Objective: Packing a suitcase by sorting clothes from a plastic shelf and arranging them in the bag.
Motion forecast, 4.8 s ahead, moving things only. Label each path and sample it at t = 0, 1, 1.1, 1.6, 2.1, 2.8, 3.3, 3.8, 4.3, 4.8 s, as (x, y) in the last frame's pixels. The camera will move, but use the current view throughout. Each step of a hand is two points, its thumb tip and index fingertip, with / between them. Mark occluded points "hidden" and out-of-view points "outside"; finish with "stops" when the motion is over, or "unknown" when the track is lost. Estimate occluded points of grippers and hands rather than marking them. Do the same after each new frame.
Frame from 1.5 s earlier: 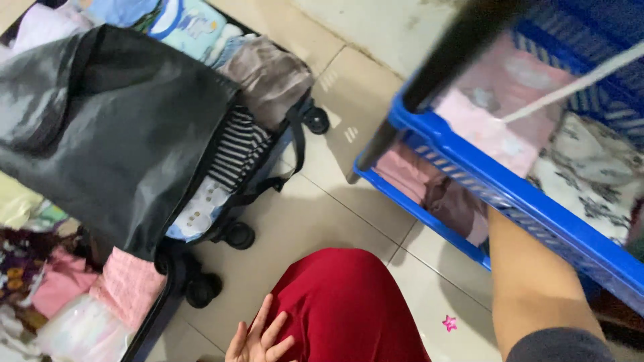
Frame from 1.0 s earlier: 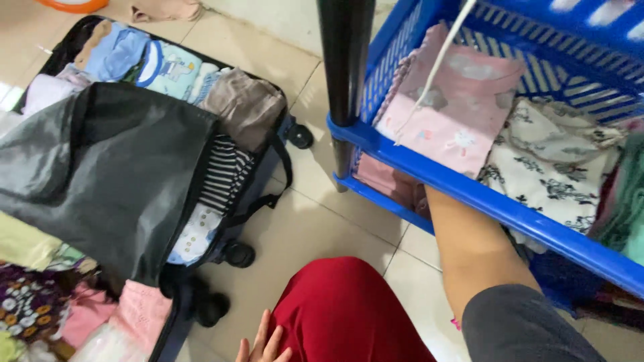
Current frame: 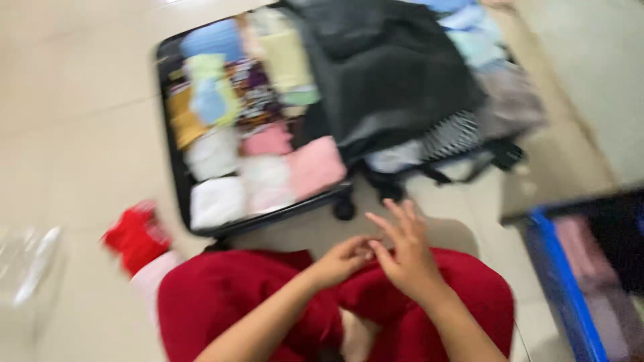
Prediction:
mustard yellow folded garment: (184, 116) (184, 116) (184, 116) (205, 123) (182, 129) (161, 160) (229, 169) (316, 244) (525, 340) (549, 330)
left hand: (367, 253)/(373, 233) (236, 189)/(230, 182) (235, 189)/(232, 183) (231, 189)/(227, 181) (230, 188)/(227, 180) (166, 190)/(182, 163) (239, 183)/(246, 166) (330, 252)/(347, 211) (452, 315)/(459, 243) (491, 264)/(524, 254)
right hand: (375, 244)/(371, 214) (222, 174)/(217, 159) (210, 159)/(197, 146) (227, 115)/(216, 107) (209, 159)/(183, 120) (207, 168)/(178, 165) (242, 176)/(247, 151) (330, 278)/(340, 225) (615, 341)/(607, 300) outside/(583, 340)

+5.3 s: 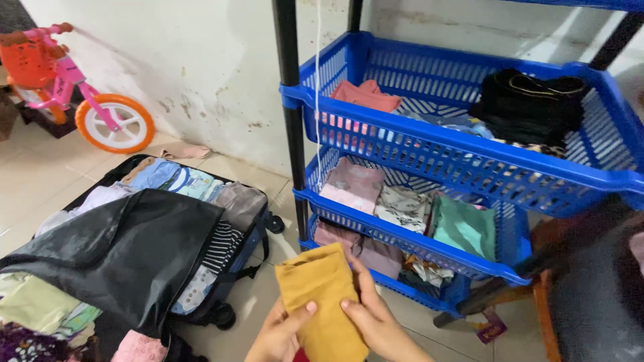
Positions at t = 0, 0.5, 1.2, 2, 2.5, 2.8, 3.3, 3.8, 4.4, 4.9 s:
mustard yellow folded garment: (322, 302) (395, 273) (510, 133) hidden hidden hidden hidden hidden hidden hidden
left hand: (311, 306)/(313, 278) (332, 318)/(339, 293) (327, 318)/(325, 298) (323, 324)/(321, 304) (174, 354)/(176, 338) outside outside outside outside outside
right hand: (343, 301)/(346, 256) (424, 270)/(411, 242) (523, 138)/(524, 121) (500, 138)/(490, 127) (304, 278)/(282, 249) (204, 358)/(184, 347) (180, 327)/(176, 314) (131, 358)/(121, 346) outside/(131, 361) outside

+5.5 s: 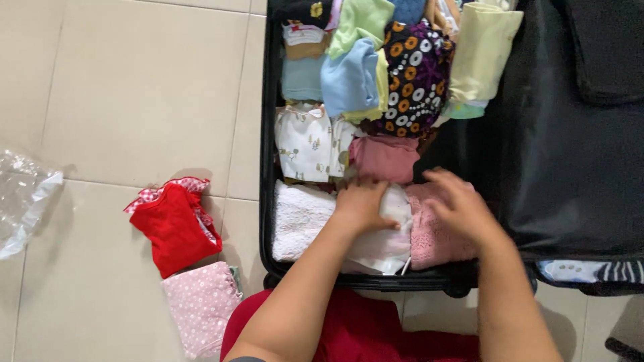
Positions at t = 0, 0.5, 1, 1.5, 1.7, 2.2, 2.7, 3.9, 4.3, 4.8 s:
small light blue folded cloth: (349, 80) (349, 80) (349, 80) (349, 80) (349, 80) (349, 80) (349, 80) (347, 109) (325, 124) (309, 122)
small light green folded cloth: (361, 22) (361, 22) (361, 22) (361, 22) (361, 22) (361, 22) (361, 22) (361, 22) (361, 22) (375, 13)
small yellow folded cloth: (380, 88) (380, 88) (380, 88) (380, 88) (380, 88) (380, 88) (380, 88) (370, 97) (354, 86) (332, 160)
white garment with small tree print: (312, 144) (312, 144) (312, 144) (312, 144) (312, 144) (312, 144) (325, 134) (308, 146) stops
left hand: (396, 228)/(390, 179) (395, 225)/(375, 189) (389, 219)/(378, 186) (348, 190)/(348, 180) (362, 183)/(360, 163) (350, 184)/(341, 184) (329, 178)/(332, 124) (364, 173)/(328, 114) (332, 143)/(319, 113) (307, 131)/(304, 118)
right hand: (427, 206)/(427, 171) (459, 242)/(471, 207) (447, 255)/(430, 204) (321, 241)/(346, 222) (310, 254)/(322, 217) (313, 261)/(304, 229) (350, 207)/(348, 195) (353, 122)/(377, 89) (359, 124)/(350, 72) (403, 39)/(392, 21)

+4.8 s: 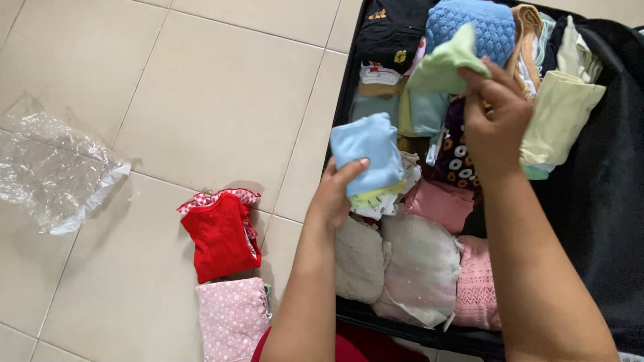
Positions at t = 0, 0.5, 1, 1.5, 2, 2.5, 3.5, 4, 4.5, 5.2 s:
small light blue folded cloth: (365, 153) (391, 175) (478, 221) (431, 173) (445, 187) (456, 196) (557, 245) (506, 212) (508, 205) (528, 216)
small light green folded cloth: (448, 63) (444, 185) (515, 288) (491, 214) (482, 206) (486, 200) (475, 210) (475, 210) (475, 210) hidden
small yellow folded cloth: (380, 192) (420, 189) (471, 186) (447, 170) (426, 156) (436, 165) (439, 197) (436, 188) (440, 190) (483, 242)
small light green folded cloth: hidden hidden (460, 192) (410, 176) (419, 181) (427, 186) (420, 186) (423, 183) (420, 181) (464, 216)
left hand: (361, 161)/(357, 147) (403, 192)/(398, 152) (456, 227)/(438, 181) (429, 190)/(401, 153) (441, 203)/(408, 162) (450, 211)/(418, 166) (433, 206)/(420, 174) (427, 195)/(413, 159) (432, 195)/(415, 160) (450, 210)/(456, 184)
right hand: (472, 90)/(465, 73) (470, 195)/(489, 175) (523, 293)/(528, 266) (492, 212)/(498, 193) (469, 226)/(482, 205) (449, 228)/(473, 191) (567, 239)/(569, 222) (517, 219)/(532, 196) (492, 227)/(501, 199) (488, 246)/(507, 230)

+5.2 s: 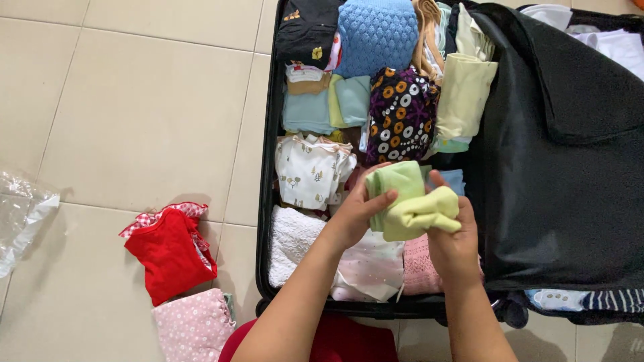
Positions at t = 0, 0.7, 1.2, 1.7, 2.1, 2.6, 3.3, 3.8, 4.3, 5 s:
small yellow folded cloth: (423, 213) (420, 187) stops
small light green folded cloth: (394, 188) (372, 172) (385, 187) (441, 190) (460, 186) (457, 186) stops
cream folded garment with snaps: (465, 97) (465, 97) (465, 97) (465, 97) (465, 97) (465, 97) (487, 91) (394, 190) (414, 217) (415, 237)
left hand: (390, 189)/(395, 166) (357, 174)/(337, 150) (368, 193)/(352, 154) (370, 185)/(351, 145) (362, 180)/(350, 143) (344, 182)/(326, 150) (349, 186)/(332, 148) (375, 187)/(376, 168) (395, 218)/(400, 196) (384, 226)/(395, 226)
right hand: (427, 215)/(440, 199) (423, 196)/(434, 172) (422, 189)/(438, 160) (453, 194)/(455, 181) (433, 196)/(437, 168) (430, 183)/(444, 155) (485, 114)/(484, 98) (395, 228)/(401, 205) (420, 230)/(422, 206) (427, 247)/(432, 206)

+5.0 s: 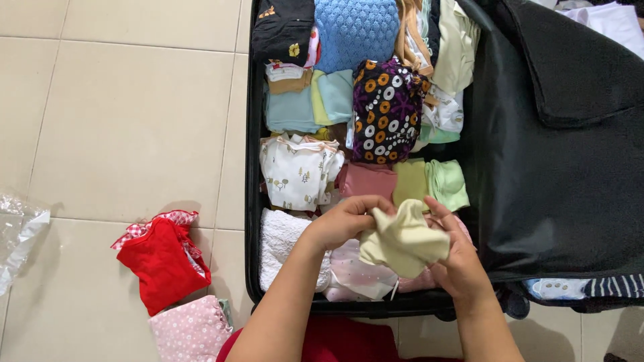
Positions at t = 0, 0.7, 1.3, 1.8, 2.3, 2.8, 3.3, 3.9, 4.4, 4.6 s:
cream folded garment with snaps: (404, 239) (462, 213) (388, 77) (366, 79) stops
pale blue and yellow folded cloth bundle: (332, 97) (332, 97) (332, 97) (336, 82) (313, 151) (453, 178) (443, 179) stops
white garment with small tree print: (299, 173) (299, 173) (299, 173) (299, 173) (299, 173) (299, 173) (299, 173) (303, 164) (287, 149) (287, 150)
left hand: (379, 226)/(389, 224) (331, 168)/(331, 153) (342, 192)/(325, 147) (339, 194)/(326, 151) (302, 150)/(305, 132) (319, 162)/(315, 140) (327, 188)/(330, 151) (319, 178)/(311, 140) (280, 164)/(267, 136) (277, 163)/(267, 137)
right hand: (423, 245)/(427, 202) (478, 209)/(512, 176) (416, 89)/(454, 45) (330, 109)/(322, 80) (308, 199)/(303, 154) (450, 182)/(457, 158) (427, 199)/(433, 165) (329, 180)/(331, 162) (328, 184)/(330, 166) (325, 185)/(330, 163)

